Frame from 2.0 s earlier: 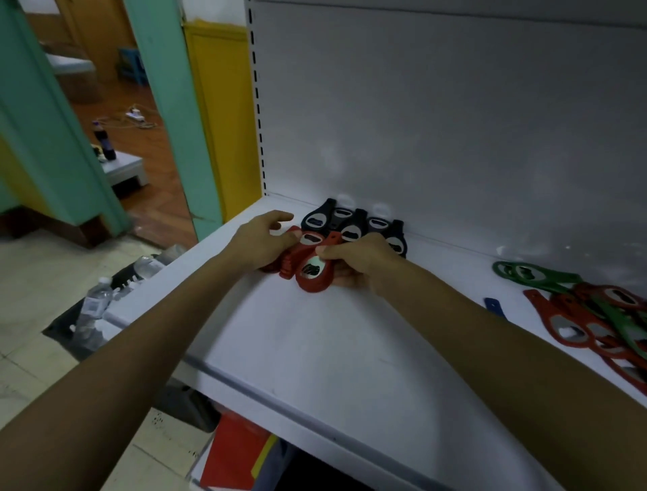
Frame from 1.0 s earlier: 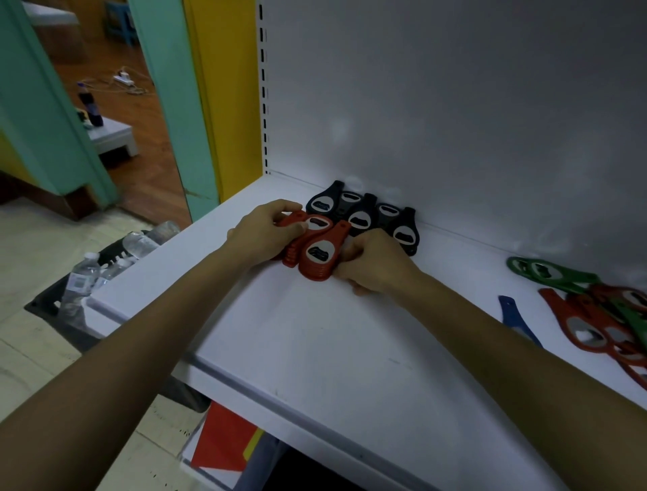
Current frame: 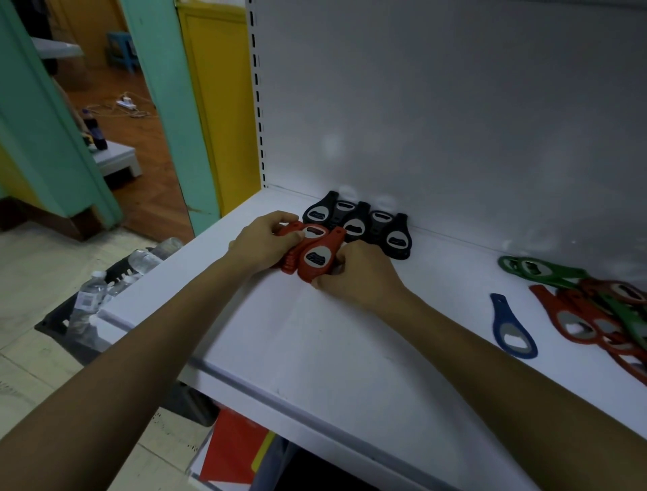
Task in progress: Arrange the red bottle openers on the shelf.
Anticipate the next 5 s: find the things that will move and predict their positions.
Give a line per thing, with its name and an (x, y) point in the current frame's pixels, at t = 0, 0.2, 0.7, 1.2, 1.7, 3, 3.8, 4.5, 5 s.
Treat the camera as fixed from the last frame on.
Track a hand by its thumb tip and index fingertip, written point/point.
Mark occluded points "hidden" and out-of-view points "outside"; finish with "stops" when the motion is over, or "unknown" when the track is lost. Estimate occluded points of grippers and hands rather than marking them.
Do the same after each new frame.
stack of red bottle openers: hidden hidden hidden hidden (555, 292) (554, 288) (555, 276) (546, 277) (560, 272)
left hand: (304, 229)/(299, 218) (302, 220)/(293, 209) (538, 305)/(546, 261) (574, 300)/(585, 296) (564, 290)/(586, 288) (560, 291)/(577, 280) (572, 283)/(564, 260) (569, 288)/(547, 262) (568, 276)/(576, 269)
right hand: (308, 275)/(331, 273) (314, 279)/(340, 277) (534, 339)/(550, 310) (595, 321)/(594, 323) (619, 326)/(619, 311) (584, 313)/(583, 309) (591, 308)/(581, 296) (576, 303)/(579, 307) (592, 299)/(589, 288)

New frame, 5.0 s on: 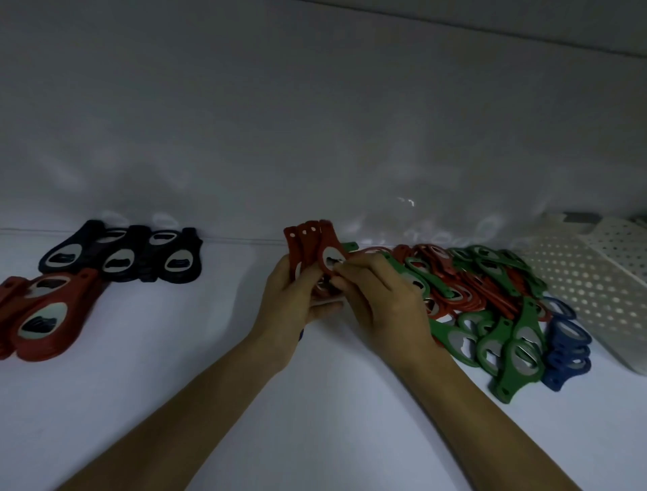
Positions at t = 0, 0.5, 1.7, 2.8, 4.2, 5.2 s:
stack of red bottle openers: (316, 257) (310, 258) (344, 283) (345, 289) (338, 277) (197, 300)
left hand: (323, 259)/(331, 249) (311, 253)/(311, 241) (353, 287)/(355, 264) (355, 291)/(356, 273) (356, 286)/(354, 257) (212, 341)/(204, 310)
right hand: (340, 276)/(341, 264) (363, 262)/(358, 253) (402, 328)/(428, 328) (389, 293)/(399, 295) (381, 295)/(371, 280) (148, 297)/(147, 296)

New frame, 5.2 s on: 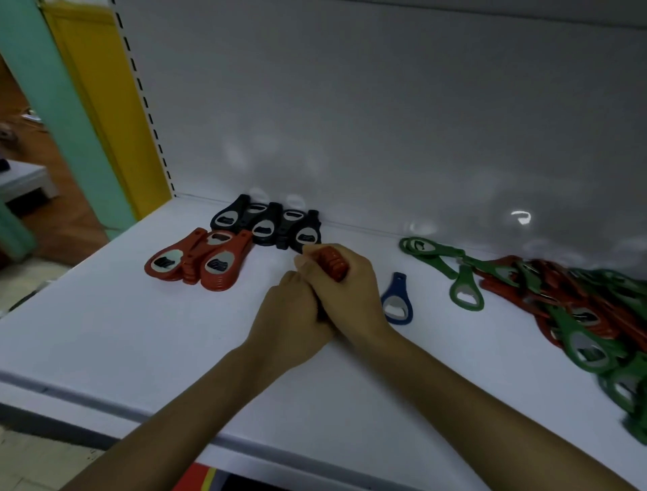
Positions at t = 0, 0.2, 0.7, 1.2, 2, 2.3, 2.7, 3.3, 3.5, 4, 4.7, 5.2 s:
stack of red bottle openers: (330, 267) (337, 267) (336, 269) (283, 261) (255, 259) (252, 262) (254, 267) (271, 270) (269, 267) (258, 265) (245, 260) (253, 260)
left hand: (334, 305)/(328, 278) (333, 304)/(330, 281) (338, 269)/(322, 252) (260, 220)/(263, 233) (238, 274)/(240, 260) (240, 289)/(237, 259) (235, 285)/(245, 265) (236, 289)/(243, 281) (233, 295)/(250, 279) (229, 287)/(234, 274) (240, 288)/(226, 269) (233, 286)/(239, 265)
right hand: (301, 257)/(299, 256) (314, 251)/(305, 260) (348, 245)/(336, 253) (278, 253)/(282, 248) (249, 240)/(272, 245) (250, 241)/(268, 255) (256, 249)/(271, 258) (264, 249)/(285, 255) (264, 250)/(286, 256) (247, 248)/(265, 257) (255, 258)/(256, 271) (293, 260)/(296, 269)

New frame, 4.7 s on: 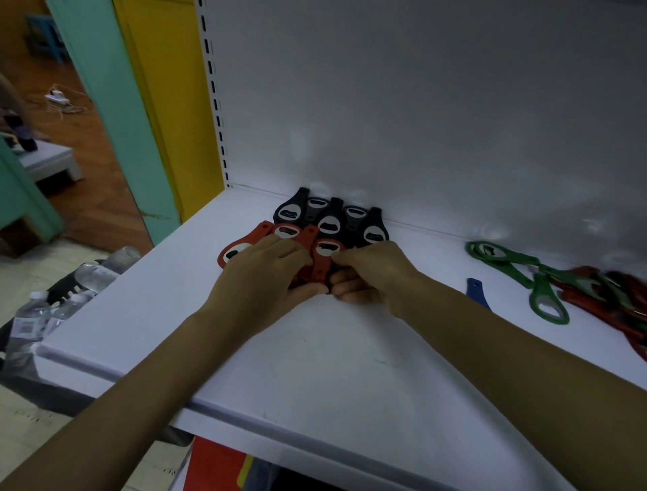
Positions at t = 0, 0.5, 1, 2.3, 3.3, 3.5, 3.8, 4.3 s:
left hand: (321, 288)/(302, 267) (313, 285)/(316, 264) (315, 288)/(322, 249) (305, 298)/(308, 265) (312, 284)/(315, 251) (334, 292)/(326, 248) (476, 317)/(473, 262) outside
right hand: (331, 258)/(331, 271) (366, 260)/(367, 270) (343, 270)/(342, 264) (346, 264)/(344, 266) (331, 280)/(325, 280) (352, 279)/(350, 279) (499, 302)/(487, 287) outside

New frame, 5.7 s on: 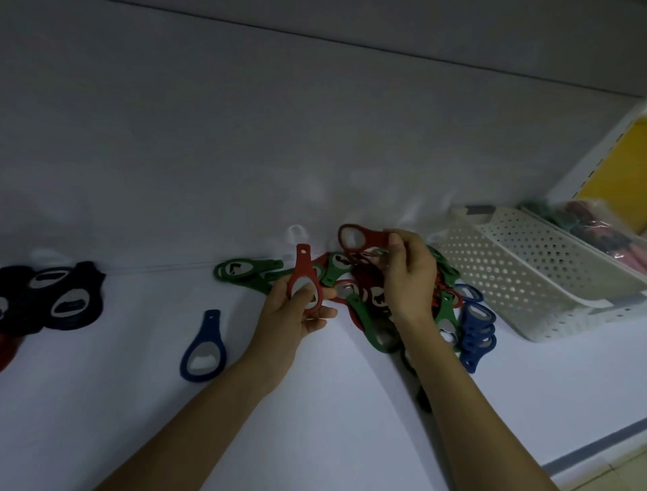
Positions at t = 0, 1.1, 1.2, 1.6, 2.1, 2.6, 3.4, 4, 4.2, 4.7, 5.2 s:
stack of red bottle openers: (304, 285) (315, 291) (316, 293) (312, 291) (309, 292) (301, 282) (302, 287) (293, 286) (289, 283) (319, 282) (317, 293)
left hand: (310, 282)/(314, 272) (294, 266)/(332, 277) (319, 278)/(328, 273) (318, 292)/(315, 271) (290, 263)/(319, 269) (310, 289)/(304, 264) (300, 282)/(305, 270) (294, 278)/(300, 263) (291, 272)/(299, 260) (339, 311)/(334, 274) (341, 315)/(340, 297)
right hand: (398, 237)/(384, 234) (353, 257)/(341, 254) (338, 264)/(336, 259) (371, 264)/(368, 262) (342, 283)/(324, 274) (328, 286)/(341, 279) (353, 278)/(353, 274) (355, 260)/(345, 259) (347, 258)/(339, 260) (295, 280)/(301, 277) (294, 286)/(293, 284)

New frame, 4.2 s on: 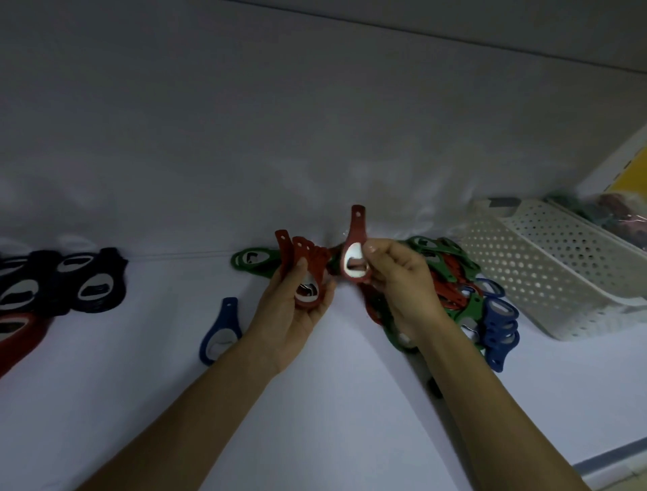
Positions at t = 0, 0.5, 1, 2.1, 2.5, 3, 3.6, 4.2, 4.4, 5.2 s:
stack of red bottle openers: (305, 273) (336, 273) (334, 286) (57, 353) outside outside outside outside outside outside
left hand: (308, 262)/(315, 251) (355, 303)/(351, 265) (357, 307)/(356, 288) (118, 327)/(100, 313) (31, 376)/(36, 412) (44, 398)/(43, 354) (6, 407)/(11, 382) (0, 403)/(12, 384) (2, 412)/(7, 387) (70, 389)/(43, 337)
right hand: (365, 249)/(357, 251) (311, 270)/(318, 267) (310, 276)/(309, 274) (117, 261)/(101, 269) (51, 330)/(51, 344) (28, 335)/(97, 348) (66, 340)/(70, 342) (64, 340)/(66, 317) (74, 325)/(49, 309) (105, 317)/(109, 315)

